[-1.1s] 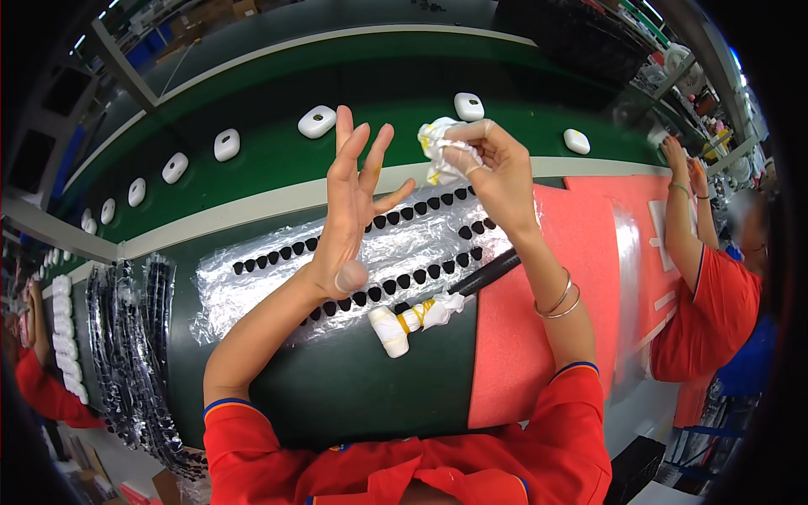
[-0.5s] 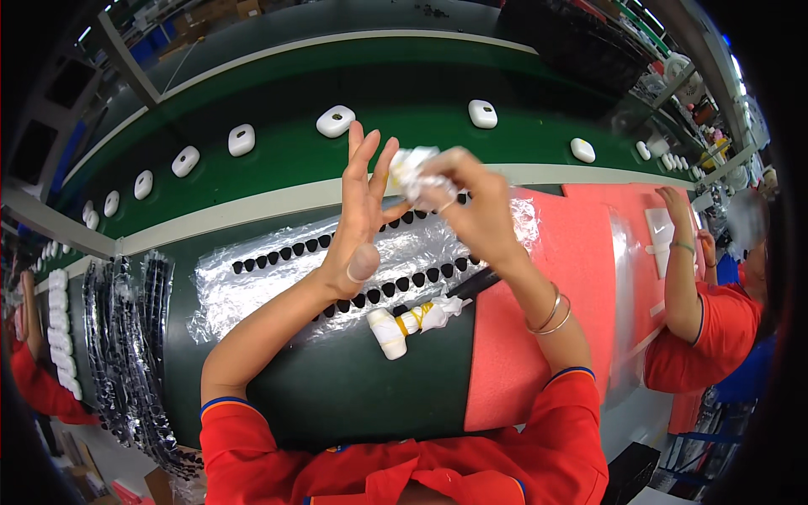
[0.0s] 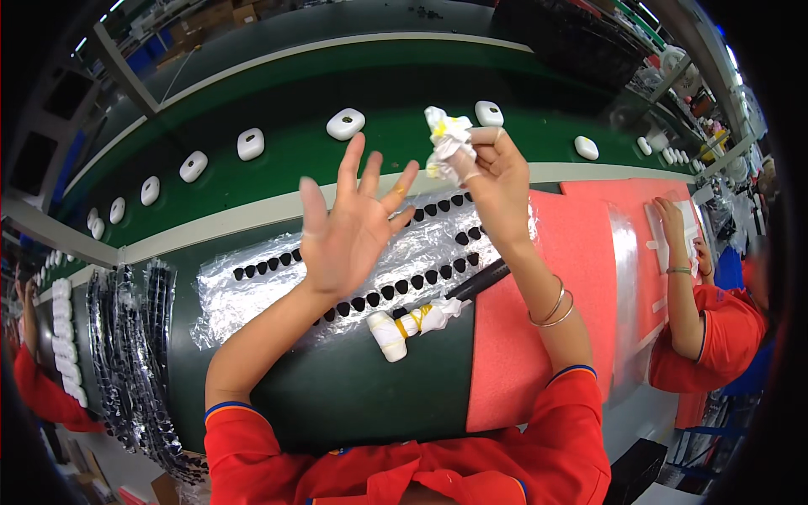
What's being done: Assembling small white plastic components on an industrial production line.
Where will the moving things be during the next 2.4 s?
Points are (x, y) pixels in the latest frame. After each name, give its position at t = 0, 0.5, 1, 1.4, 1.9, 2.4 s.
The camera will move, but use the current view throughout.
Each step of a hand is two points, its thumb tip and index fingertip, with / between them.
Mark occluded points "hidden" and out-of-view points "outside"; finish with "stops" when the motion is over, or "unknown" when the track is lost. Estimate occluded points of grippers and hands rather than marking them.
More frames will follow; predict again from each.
crumpled white and yellow cloth: (447, 141) (394, 190) (466, 142) (389, 185) (470, 136) (656, 128)
left hand: (289, 178)/(367, 134) (298, 164)/(376, 147) (296, 163)/(372, 142) (319, 184)/(352, 148) (271, 173)/(343, 124) (460, 143)/(464, 124)
right hand: (446, 157)/(454, 146) (409, 202)/(413, 194) (463, 150)/(473, 144) (402, 203)/(405, 193) (475, 149)/(482, 141) (663, 132)/(666, 124)

